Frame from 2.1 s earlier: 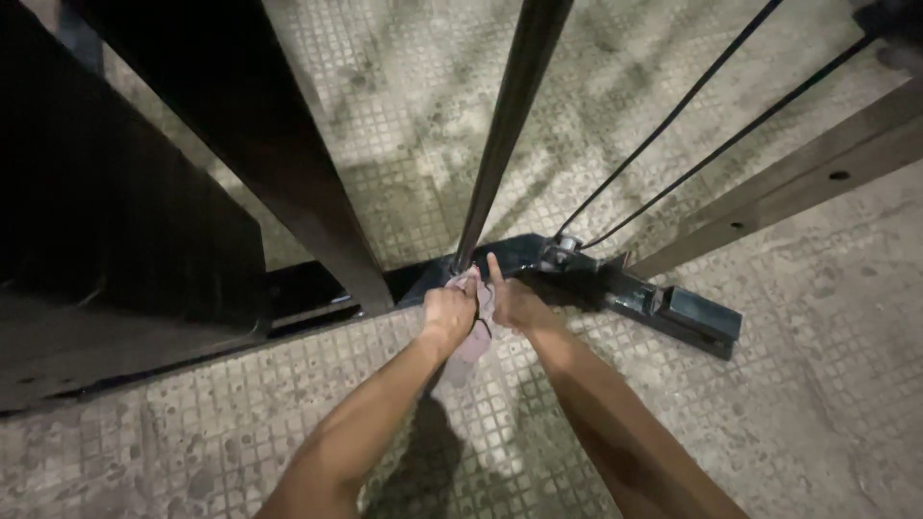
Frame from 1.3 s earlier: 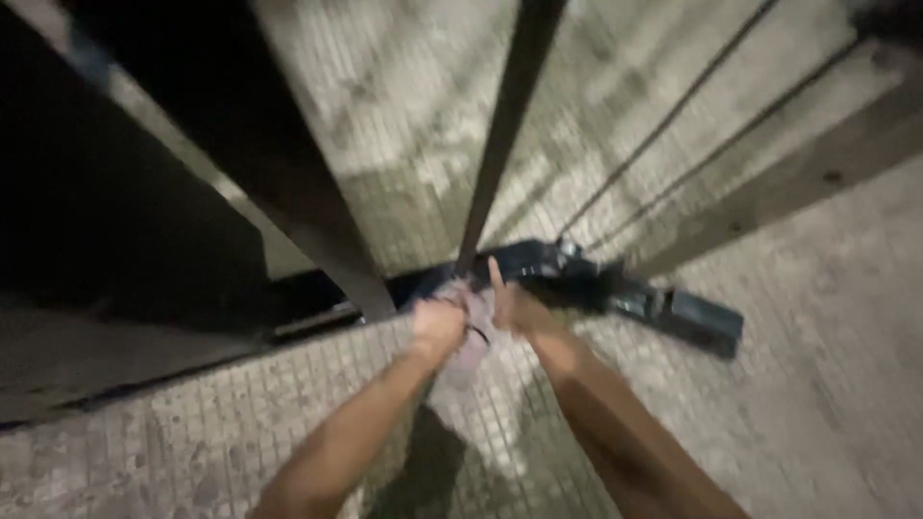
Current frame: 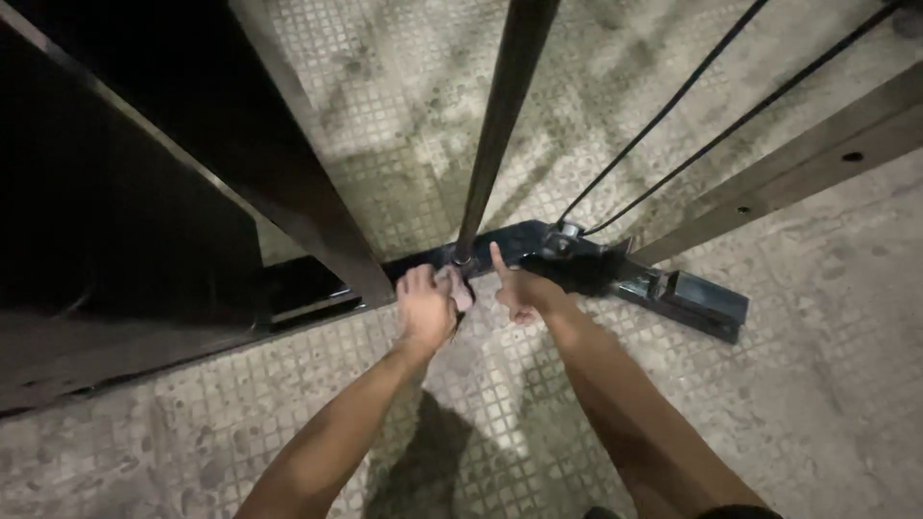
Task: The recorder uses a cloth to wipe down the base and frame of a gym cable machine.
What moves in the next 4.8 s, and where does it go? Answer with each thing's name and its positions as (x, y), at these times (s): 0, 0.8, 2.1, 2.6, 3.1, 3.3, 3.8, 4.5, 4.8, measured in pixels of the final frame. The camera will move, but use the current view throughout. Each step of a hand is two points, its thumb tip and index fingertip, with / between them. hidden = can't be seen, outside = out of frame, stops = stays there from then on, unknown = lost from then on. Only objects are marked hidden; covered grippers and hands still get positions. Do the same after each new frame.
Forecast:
pink cloth: (456, 288) (461, 293) (463, 303) (526, 304) (602, 294) (614, 298) (607, 289) (577, 334) (617, 301)
left hand: (451, 300)/(449, 285) (449, 309)/(450, 292) (448, 296)/(445, 275) (529, 277)/(518, 273) (601, 301)/(581, 291) (629, 301)/(619, 276) (621, 294)/(594, 267) (627, 316)/(624, 293) (620, 299)/(618, 285)
right hand: (517, 315)/(494, 264) (491, 306)/(487, 259) (508, 310)/(501, 263) (532, 329)/(521, 319) (619, 342)/(613, 325) (627, 330)/(618, 311) (655, 333)/(642, 323) (632, 323)/(648, 298) (639, 326)/(660, 287)

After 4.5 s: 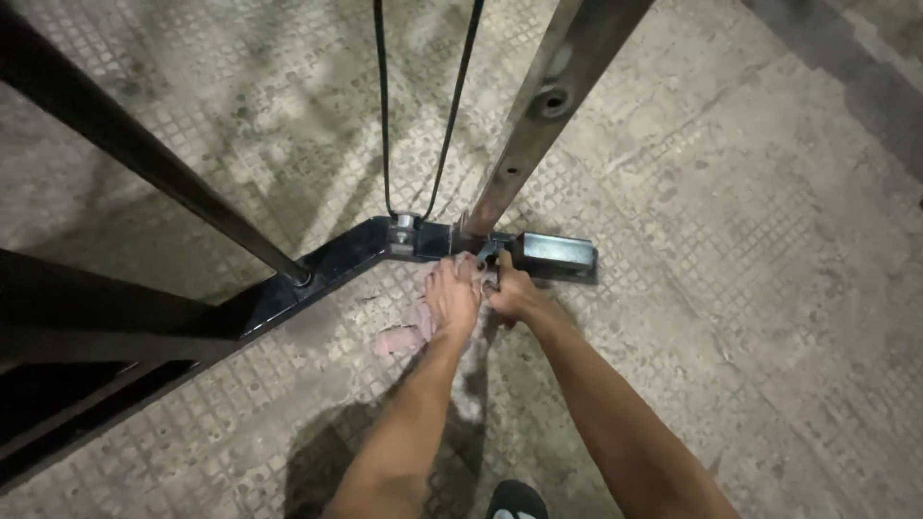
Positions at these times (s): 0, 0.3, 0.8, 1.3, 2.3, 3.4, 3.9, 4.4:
pink cloth: (430, 310) (457, 269) (475, 263) (456, 264) (442, 260) (451, 256) (447, 265) (420, 283)
left hand: (474, 280)/(466, 259) (459, 267)/(456, 253) (468, 267)/(468, 264) (460, 263)/(452, 250) (445, 263)/(447, 264) (448, 251)/(444, 240) (444, 271)/(434, 254) (405, 242)/(396, 241)
right hand: (482, 285)/(498, 256) (491, 286)/(509, 242) (498, 305)/(512, 250) (494, 299)/(501, 247) (495, 316)/(508, 254) (507, 278)/(508, 287) (506, 308)/(501, 309) (490, 300)/(494, 308)

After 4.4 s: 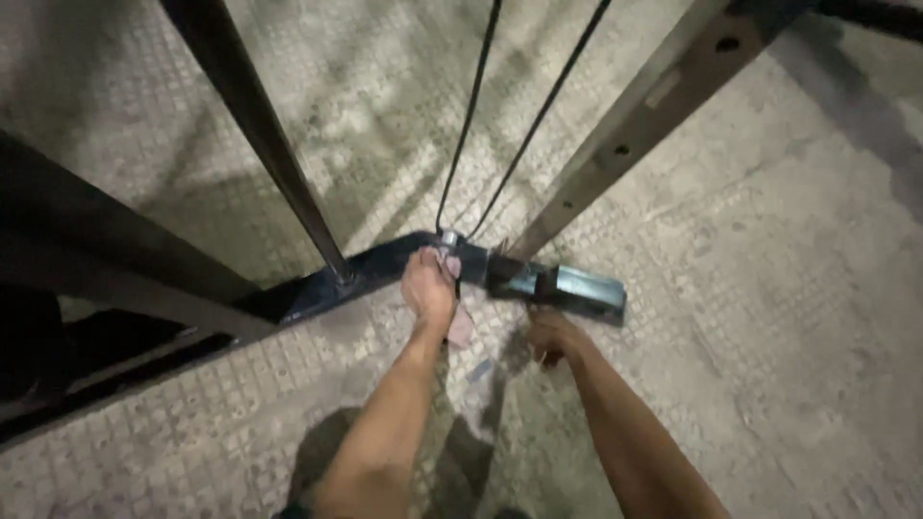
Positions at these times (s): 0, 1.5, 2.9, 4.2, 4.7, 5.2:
pink cloth: (454, 300) (445, 300) (467, 289) (522, 206) (480, 223) (514, 166)
left hand: (445, 259)/(436, 257) (449, 296)/(448, 283) (459, 220)/(446, 222) (524, 183)/(515, 168) (484, 227)/(487, 226) (516, 188)/(526, 180)
right hand: (515, 326)/(518, 334) (505, 279)/(509, 288) (493, 276)/(505, 290) (488, 289)/(504, 275) (501, 298)/(513, 277) (496, 305)/(527, 274)

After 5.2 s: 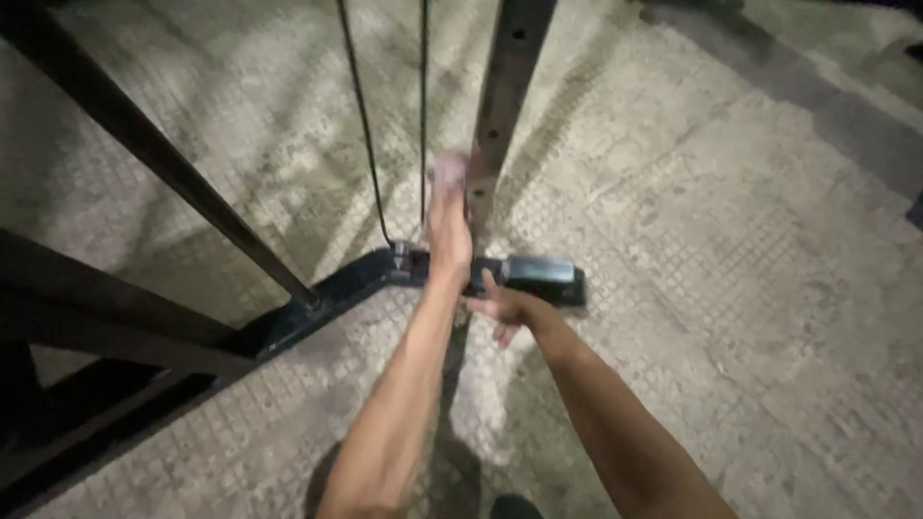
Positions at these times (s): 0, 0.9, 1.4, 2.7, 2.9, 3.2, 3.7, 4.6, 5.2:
pink cloth: (450, 173) (435, 279) (445, 296) (465, 289) (465, 292) (470, 292) (463, 295) (441, 309) (449, 308)
left hand: (455, 193)/(466, 184) (482, 309)/(477, 269) (485, 309)/(486, 277) (510, 303)/(514, 273) (520, 300)/(522, 282) (535, 299)/(536, 288) (473, 318)/(474, 291) (431, 299)/(413, 290) (439, 308)/(433, 297)
right hand: (463, 307)/(491, 272) (501, 318)/(534, 265) (501, 320)/(545, 267) (511, 333)/(530, 273) (514, 339)/(538, 274) (522, 330)/(562, 277) (527, 320)/(566, 294) (515, 328)/(554, 306) (512, 324)/(511, 324)

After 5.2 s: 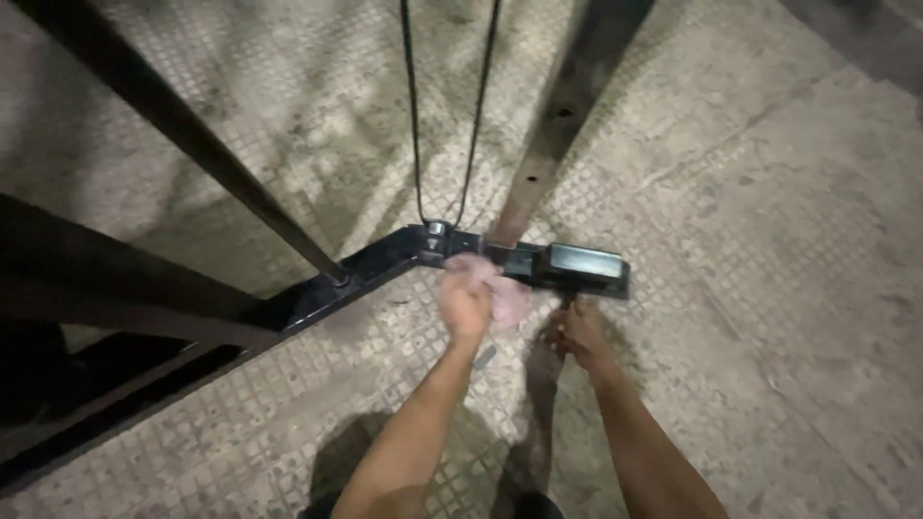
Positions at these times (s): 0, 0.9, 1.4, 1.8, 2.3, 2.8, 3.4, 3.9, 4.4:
pink cloth: (493, 288) (455, 285) (466, 286) (465, 289) (481, 290) (395, 302) (391, 289) (366, 324) (315, 310)
left hand: (483, 287)/(478, 275) (411, 263)/(420, 263) (421, 257)/(425, 249) (435, 261)/(435, 253) (458, 254)/(464, 252) (326, 294)/(334, 278) (357, 277)/(372, 276) (340, 307)/(351, 304) (308, 296)/(319, 294)
right hand: (555, 310)/(553, 309) (517, 306)/(510, 307) (525, 320)/(518, 325) (532, 311)/(528, 325) (527, 317)/(524, 322) (535, 314)/(534, 329) (541, 306)/(543, 316) (416, 333)/(420, 284) (321, 332)/(338, 320)

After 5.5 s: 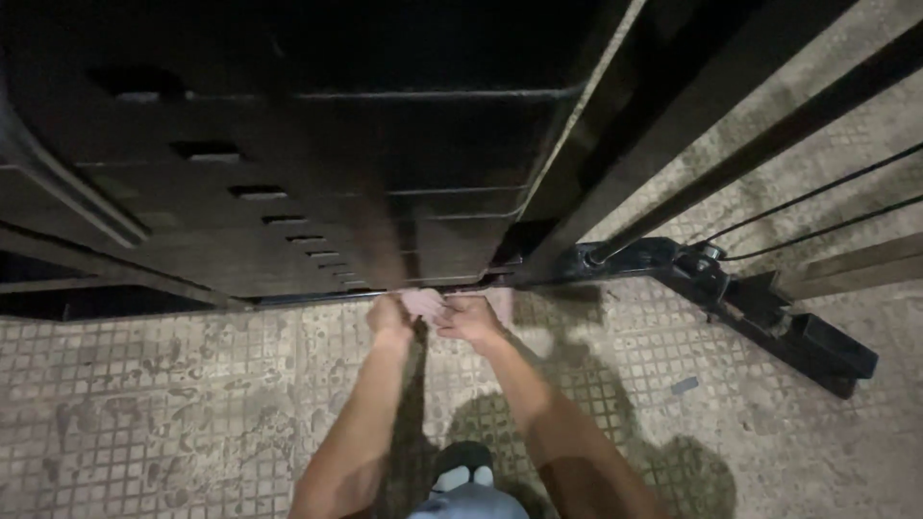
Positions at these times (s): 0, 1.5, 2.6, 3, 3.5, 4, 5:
pink cloth: (425, 304) (554, 284) (808, 328) (864, 338) (856, 339) (795, 354) (857, 336)
left hand: (393, 289)/(402, 284) (546, 273)/(560, 267) (809, 363)/(807, 313) (855, 358)/(870, 324) (825, 350)/(851, 339) (840, 391)/(850, 373) (842, 379)/(852, 364)
right hand: (440, 309)/(435, 306) (589, 331)/(565, 333) (806, 360)/(804, 362) (839, 355)/(828, 352) (835, 376)/(827, 371) (874, 407)/(856, 395) (865, 373)/(846, 366)

